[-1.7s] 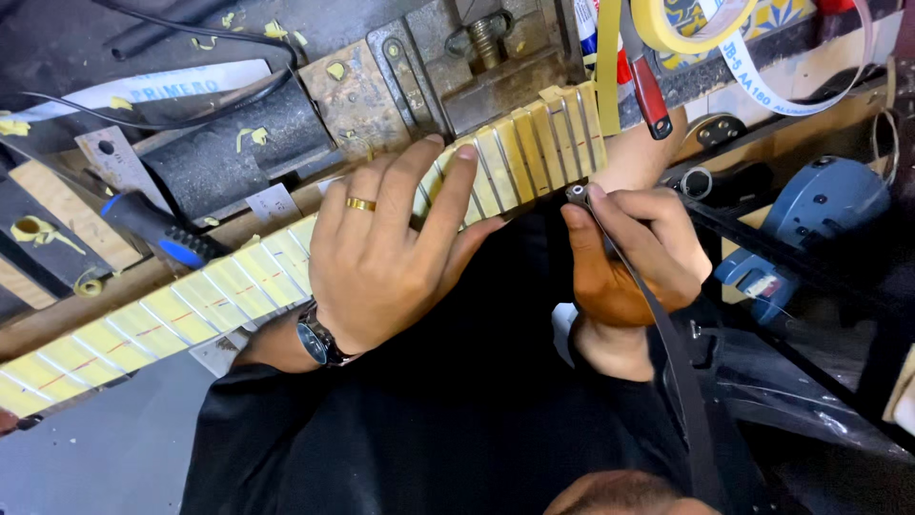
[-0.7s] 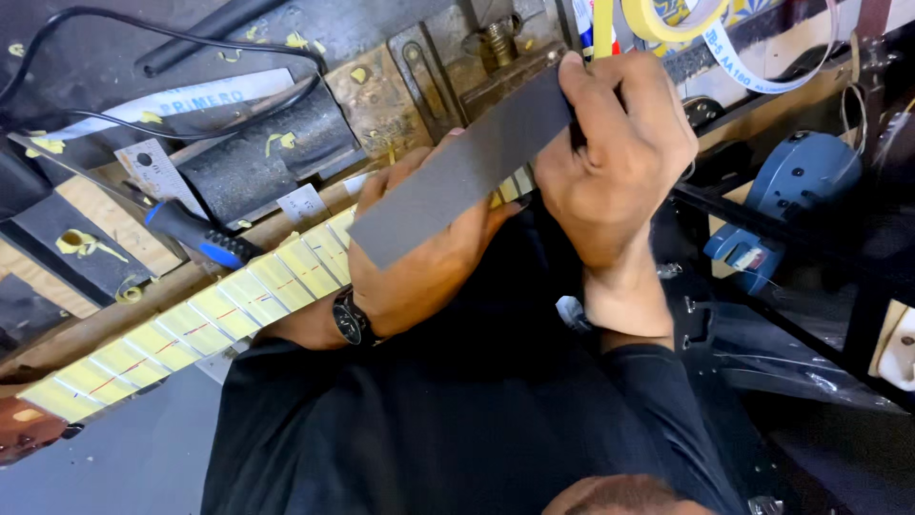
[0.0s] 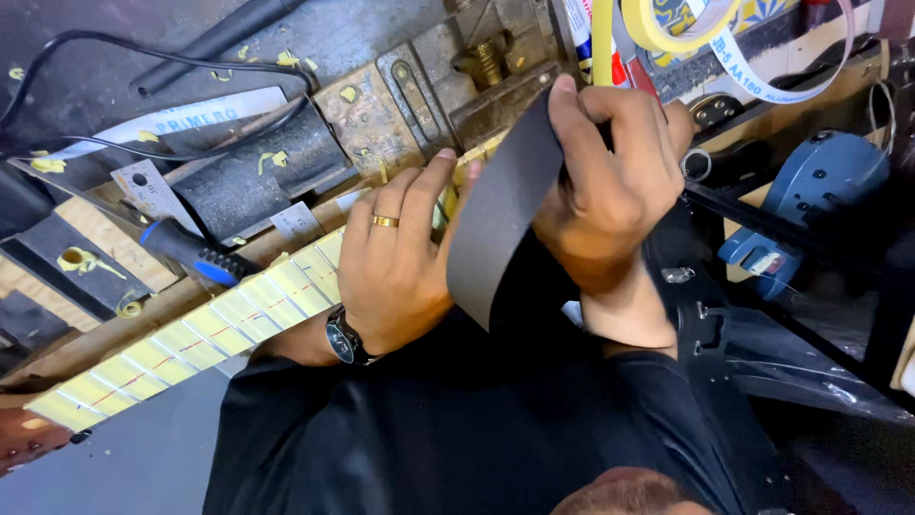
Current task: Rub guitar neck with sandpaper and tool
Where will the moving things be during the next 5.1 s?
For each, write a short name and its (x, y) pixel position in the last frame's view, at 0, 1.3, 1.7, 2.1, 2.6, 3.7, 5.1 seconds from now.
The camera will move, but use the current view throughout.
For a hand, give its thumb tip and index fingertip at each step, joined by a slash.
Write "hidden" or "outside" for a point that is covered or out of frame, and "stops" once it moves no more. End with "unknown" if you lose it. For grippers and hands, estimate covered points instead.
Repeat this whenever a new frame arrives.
sandpaper strip with yellow backing: (500, 200) (536, 303) (485, 264) (519, 293) (472, 240) (451, 177) (515, 279)
small metal fret tool: (546, 82) (576, 189) (574, 186) (572, 183) hidden hidden hidden
left hand: (466, 199)/(476, 164) (512, 221)/(477, 170) (471, 200)/(476, 171) (511, 220)/(474, 164) (478, 205)/(472, 168) (512, 221)/(472, 171) (509, 214)/(472, 158)
right hand: (561, 109)/(556, 90) (571, 197)/(585, 189) (555, 133)/(567, 125) (569, 190)/(584, 184) (562, 138)/(564, 136) (584, 108)/(543, 88) (564, 167)/(577, 157)

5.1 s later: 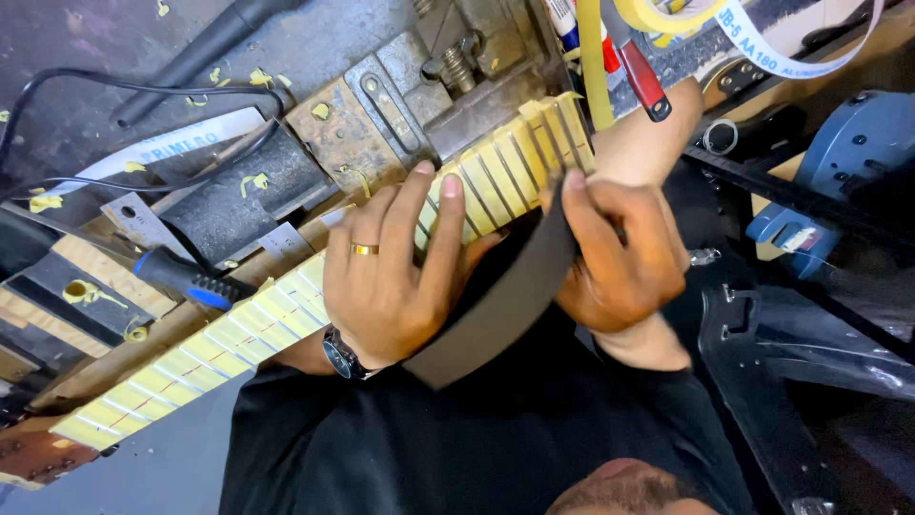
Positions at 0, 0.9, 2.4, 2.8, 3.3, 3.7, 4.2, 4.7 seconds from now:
sandpaper strip with yellow backing: (508, 303) (545, 320) (617, 362) (623, 368) (610, 383) (694, 346) (621, 371) (609, 371)
small metal fret tool: hidden (562, 239) (586, 272) (585, 283) (553, 313) (546, 312) (540, 312) (545, 303)
left hand: (498, 238)/(455, 185) (507, 204)/(460, 176) (502, 220)/(450, 168) (585, 329)/(583, 299) (558, 331)/(557, 307) (547, 323)/(546, 311) (542, 320)/(547, 307) (544, 313)/(553, 304)
right hand: (555, 185)/(566, 176) (560, 243)/(570, 244) (582, 275)/(593, 263) (578, 287)/(593, 266) (553, 327)/(557, 293) (573, 329)/(548, 291) (523, 322)/(542, 296) (538, 311)/(547, 295)

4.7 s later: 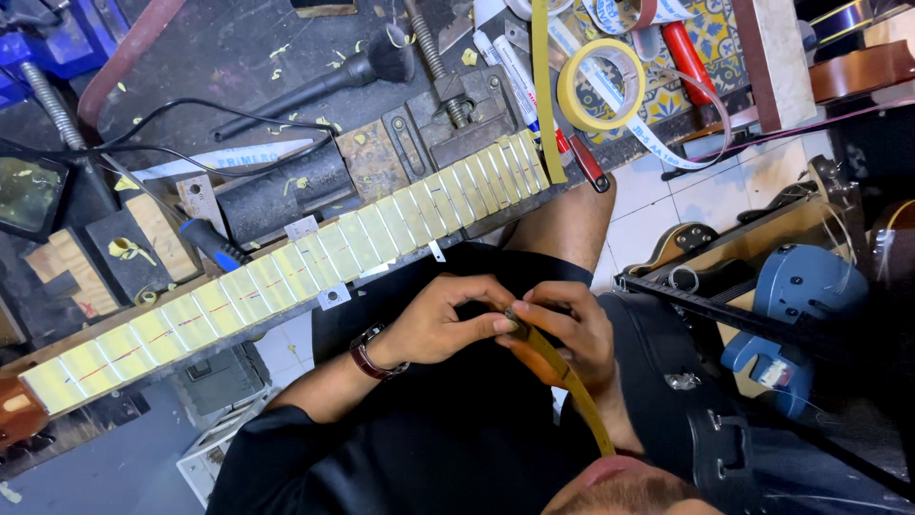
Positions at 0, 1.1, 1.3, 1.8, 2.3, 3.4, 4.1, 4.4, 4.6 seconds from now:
sandpaper strip with yellow backing: (572, 383) (571, 377) (588, 375) (633, 353) (629, 356) (633, 373) (564, 382) (551, 380) (549, 379)
small metal fret tool: (513, 315) (503, 311) (518, 301) (546, 277) (547, 288) (535, 299) (518, 305) hidden hidden
left hand: (512, 320)/(521, 317) (505, 326)/(502, 312) (516, 312)/(510, 296) (554, 299)/(539, 271) (554, 311)/(545, 280) (540, 312)/(542, 290) (504, 309)/(516, 309) (497, 314)/(505, 309) (494, 310)/(503, 306)
right hand: (508, 330)/(515, 304) (494, 319)/(500, 306) (501, 301)/(516, 284) (515, 281)/(552, 255) (519, 296)/(558, 268) (518, 328)/(560, 283) (524, 302)/(525, 304) (509, 300)/(515, 301) (511, 321)/(503, 292)

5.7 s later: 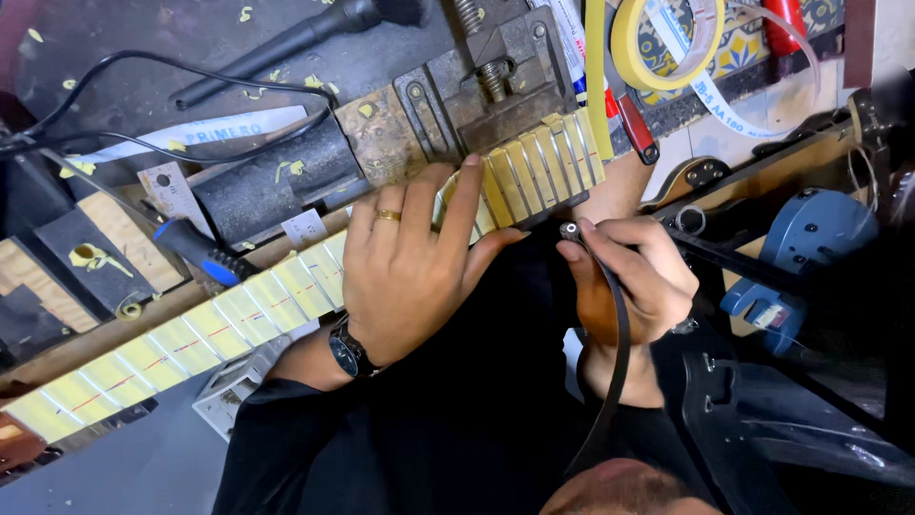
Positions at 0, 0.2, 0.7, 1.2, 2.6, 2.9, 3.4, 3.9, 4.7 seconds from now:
sandpaper strip with yellow backing: (622, 343) (606, 338) (533, 313) (502, 284) (519, 309) (464, 224) (465, 231) (503, 291) (459, 220)
small metal fret tool: (569, 232) (568, 212) (561, 185) hidden (562, 207) (537, 123) (539, 131) (537, 128) (535, 121)
left hand: (528, 228)/(474, 160) (526, 228)/(472, 164) (510, 210)/(468, 153) (506, 217)/(466, 162) (512, 219)/(471, 165) (522, 228)/(476, 174) (504, 215)/(476, 172) (512, 225)/(475, 172) (525, 234)/(477, 178)
right hand: (563, 231)/(578, 230) (562, 213)/(575, 208) (555, 185)/(570, 181) (544, 182)/(558, 168) (557, 209)/(571, 208) (543, 133)/(545, 128) (536, 134)/(544, 132) (552, 193)/(561, 179) (542, 130)/(541, 129)

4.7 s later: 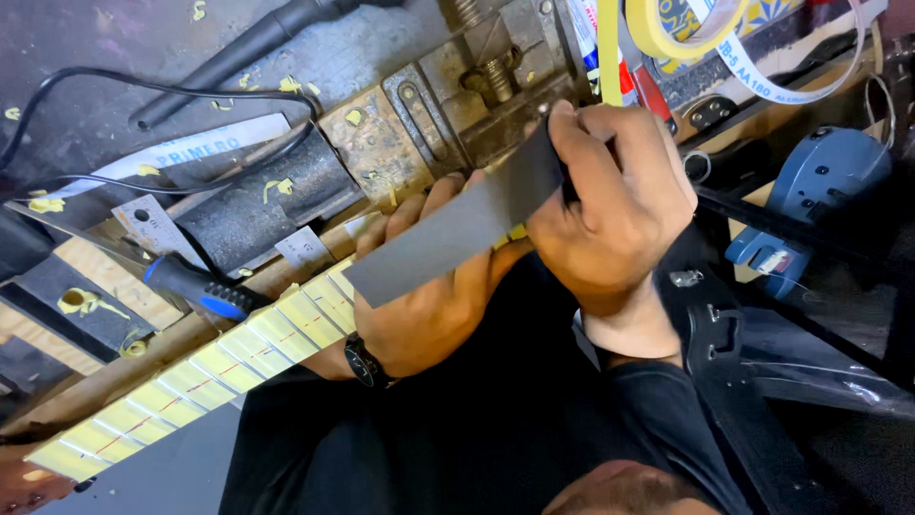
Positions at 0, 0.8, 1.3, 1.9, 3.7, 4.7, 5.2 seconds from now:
sandpaper strip with yellow backing: (465, 226) (541, 325) (503, 288) (481, 260) hidden (647, 385) (642, 392)
small metal fret tool: (543, 110) (580, 207) hidden hidden hidden (692, 397) (684, 405)
left hand: (538, 241)/(481, 180) (534, 238)/(481, 178) (472, 212)/(483, 184) (536, 236)/(482, 181) (565, 216)/(554, 179) (598, 128)/(612, 85) (601, 130)/(605, 83)
right hand: (552, 120)/(551, 119) (574, 214)/(589, 206) (580, 183)/(570, 164) (574, 179)/(574, 167) (816, 474)/(802, 460) (726, 410)/(692, 387) (737, 424)/(683, 392)

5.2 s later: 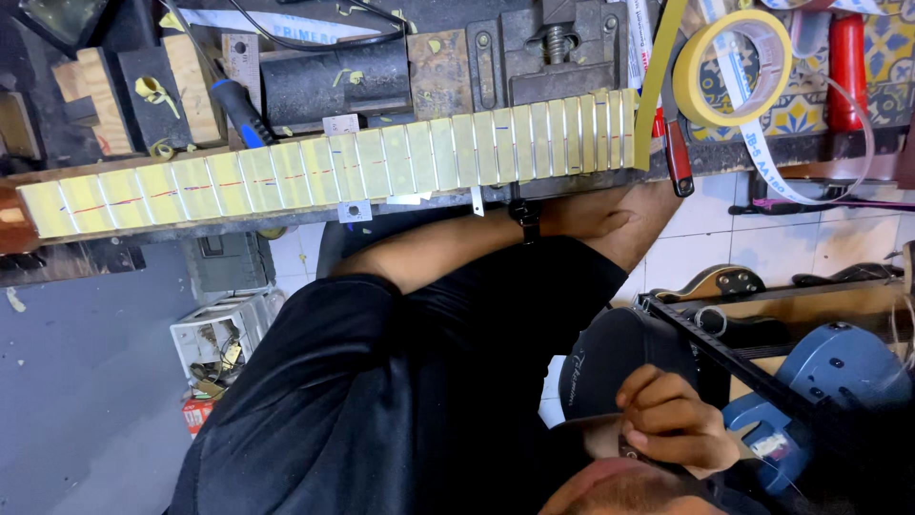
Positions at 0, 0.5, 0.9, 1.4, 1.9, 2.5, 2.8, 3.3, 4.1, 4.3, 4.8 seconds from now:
sandpaper strip with yellow backing: (589, 421) (668, 381) (681, 394) (640, 410) (659, 390) (645, 388) (639, 407) (680, 420) (654, 402) (655, 405) (677, 375)
small metal fret tool: (629, 449) (598, 304) (583, 303) (571, 304) (558, 313) (547, 298) (550, 307) (606, 295) (596, 287) (600, 286) (610, 298)
left hand: (632, 219)/(648, 182) (574, 294)/(572, 292) (529, 286)/(535, 279) (553, 317)/(567, 294) (555, 323)/(553, 313) (546, 308)/(546, 305) (552, 312)/(550, 308) (606, 310)/(604, 291) (599, 304)/(593, 278) (602, 299)/(602, 277) (596, 313)/(611, 289)
right hand: (679, 477)/(632, 441) (591, 307)/(599, 307) (575, 308)/(590, 299) (565, 302)/(577, 296) (557, 325)/(562, 304) (525, 330)/(561, 289) (547, 307)/(568, 278) (579, 290)/(622, 287) (583, 286)/(611, 280) (581, 285)/(614, 279) (592, 309)/(629, 290)

